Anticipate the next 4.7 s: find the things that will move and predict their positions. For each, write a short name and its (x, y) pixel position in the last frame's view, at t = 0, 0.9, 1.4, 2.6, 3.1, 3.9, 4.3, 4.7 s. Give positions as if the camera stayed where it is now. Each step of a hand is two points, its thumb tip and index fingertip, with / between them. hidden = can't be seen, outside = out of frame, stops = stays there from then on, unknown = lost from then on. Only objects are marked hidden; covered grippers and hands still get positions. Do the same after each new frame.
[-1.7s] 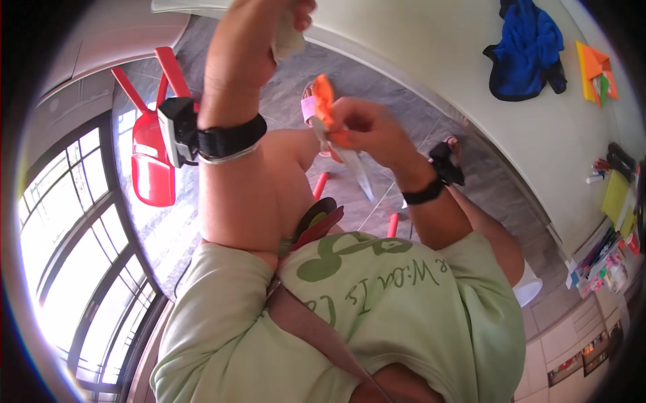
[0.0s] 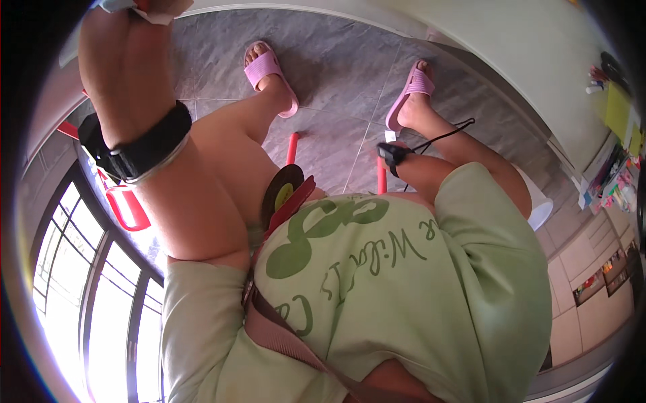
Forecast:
bunch of white and orange paper scraps: hidden outside outside (149, 42) (120, 59) (91, 99) (92, 93) (86, 99)
right hand: (384, 120)/(387, 115) (302, 128)/(304, 125) (424, 83)/(413, 32) unknown

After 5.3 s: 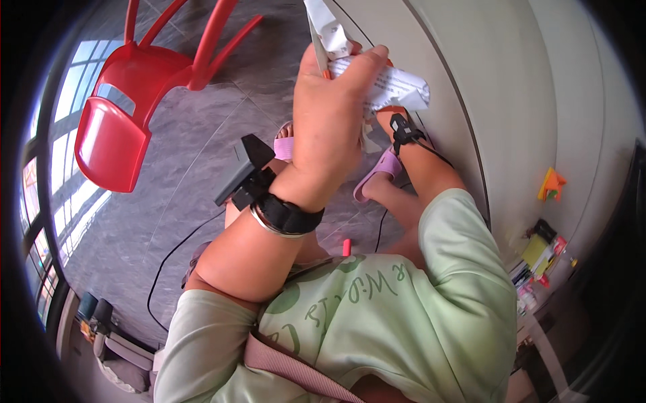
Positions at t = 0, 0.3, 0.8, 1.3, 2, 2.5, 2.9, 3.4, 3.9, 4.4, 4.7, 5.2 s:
blue and black cloth: (390, 80) (407, 125) (393, 35) (448, 148) (503, 36) outside outside (542, 132) (508, 203) (516, 225) (508, 181) (526, 47)
bunch of white and orange paper scraps: (363, 69) (403, 92) (386, 72) (386, 67) (381, 65) (378, 63) (388, 77) (408, 83) (415, 91) (406, 90) (416, 93) (383, 78)
left hand: (388, 57)/(364, 52) (413, 70)/(403, 69) (391, 56)/(382, 56) (398, 55)/(387, 53) (392, 51)/(376, 50) (389, 48)/(373, 51) (397, 59)/(381, 58) (422, 74)/(411, 70) (428, 81)/(416, 74) (424, 79)/(409, 72) (427, 82)/(418, 78) (392, 58)/(386, 63)
right hand: (377, 106)/(372, 87) (405, 149)/(401, 131) (390, 75)/(398, 56) (458, 178)/(455, 162) (486, 57)/(513, 42) outside outside (529, 145)/(541, 142) (491, 215)/(510, 203) (498, 223)/(514, 222) (469, 192)/(503, 178) (505, 47)/(521, 37)

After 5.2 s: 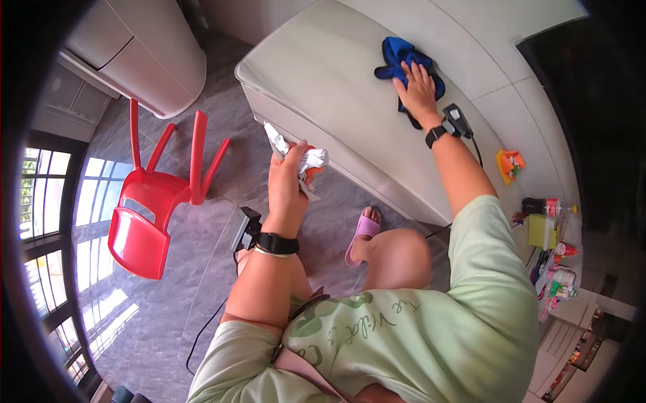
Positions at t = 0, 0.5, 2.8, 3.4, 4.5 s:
blue and black cloth: (408, 71) (374, 77) (461, 109) (332, 19) (391, 197)
bunch of white and orange paper scraps: (300, 157) (301, 156) (331, 158) (305, 160) (50, 144)
left hand: (298, 143)/(299, 147) (299, 143)/(297, 145) (331, 147)/(331, 147) (315, 158)/(306, 157) (49, 147)/(53, 154)
right hand: (391, 84)/(400, 66) (367, 83)/(374, 74) (458, 117)/(459, 102) (330, 32)/(333, 12) (397, 199)/(391, 195)

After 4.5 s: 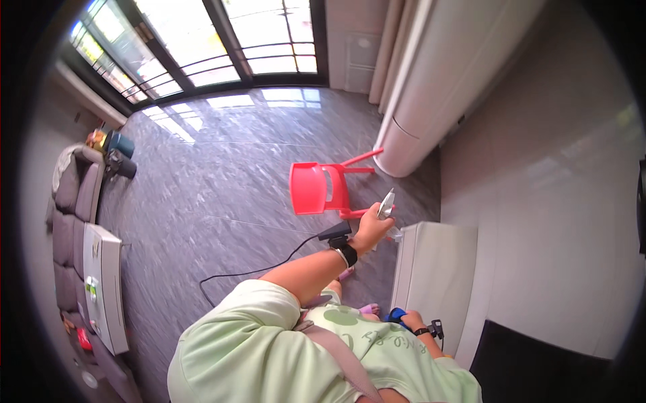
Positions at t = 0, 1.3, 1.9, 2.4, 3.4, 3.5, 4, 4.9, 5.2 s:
blue and black cloth: (398, 317) (196, 173) (149, 136) (131, 148) (111, 154) (111, 158) (118, 158) (116, 155) (118, 149)
bunch of white and orange paper scraps: (389, 214) (138, 193) (121, 194) (102, 192) (97, 178) (98, 177) (111, 169) (115, 162) hidden
left hand: (390, 219)/(384, 212) (134, 190)/(133, 195) (115, 195)/(118, 194) (98, 194)/(100, 193) (95, 180)/(96, 180) (97, 177)/(98, 177) (110, 167)/(111, 168) stops
right hand: (399, 320)/(398, 318) (200, 171)/(196, 167) (142, 135)/(144, 137) (127, 150)/(130, 151) (108, 156)/(109, 157) (109, 158)/(110, 158) (115, 160)/(117, 159) (116, 154)/(116, 156) (117, 147)/(119, 146)

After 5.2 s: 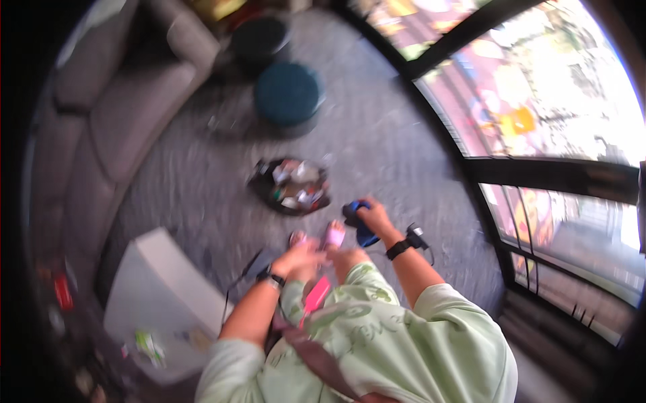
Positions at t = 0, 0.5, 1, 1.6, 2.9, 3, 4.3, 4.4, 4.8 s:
blue and black cloth: (360, 222) (441, 292) (493, 280) (540, 289) (602, 303) (606, 303) (616, 249) (611, 259) hidden
left hand: (322, 259)/(319, 251) (277, 311)/(279, 308) (346, 283)/(337, 279) (407, 232)/(397, 227) (616, 237)/(626, 232) (616, 237)/(626, 233) (614, 237)/(624, 229) stops
right hand: (360, 213)/(359, 203) (444, 274)/(441, 276) (506, 270)/(501, 270) (547, 291)/(546, 285) (605, 302)/(606, 305) (607, 298)/(609, 301) (611, 256)/(616, 253) (608, 261)/(611, 258) unknown

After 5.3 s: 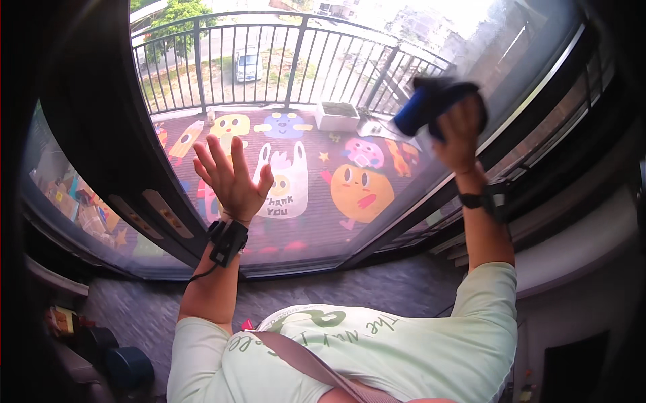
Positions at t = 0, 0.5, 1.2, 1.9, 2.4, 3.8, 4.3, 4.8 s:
blue and black cloth: (442, 106) (328, 126) (250, 122) (220, 48) (232, 188) (398, 148) (441, 96) (477, 95)
left hand: (266, 165)/(233, 137) (272, 163)/(242, 133) (160, 165)/(118, 154) (153, 167)/(121, 153) (154, 169)/(120, 154) unknown
right hand: (431, 128)/(430, 107) (342, 147)/(315, 132) (255, 154)/(231, 131) (213, 92)/(174, 65) (245, 201)/(222, 193) (376, 171)/(383, 154) (409, 127)/(427, 100) (451, 93)/(477, 83)

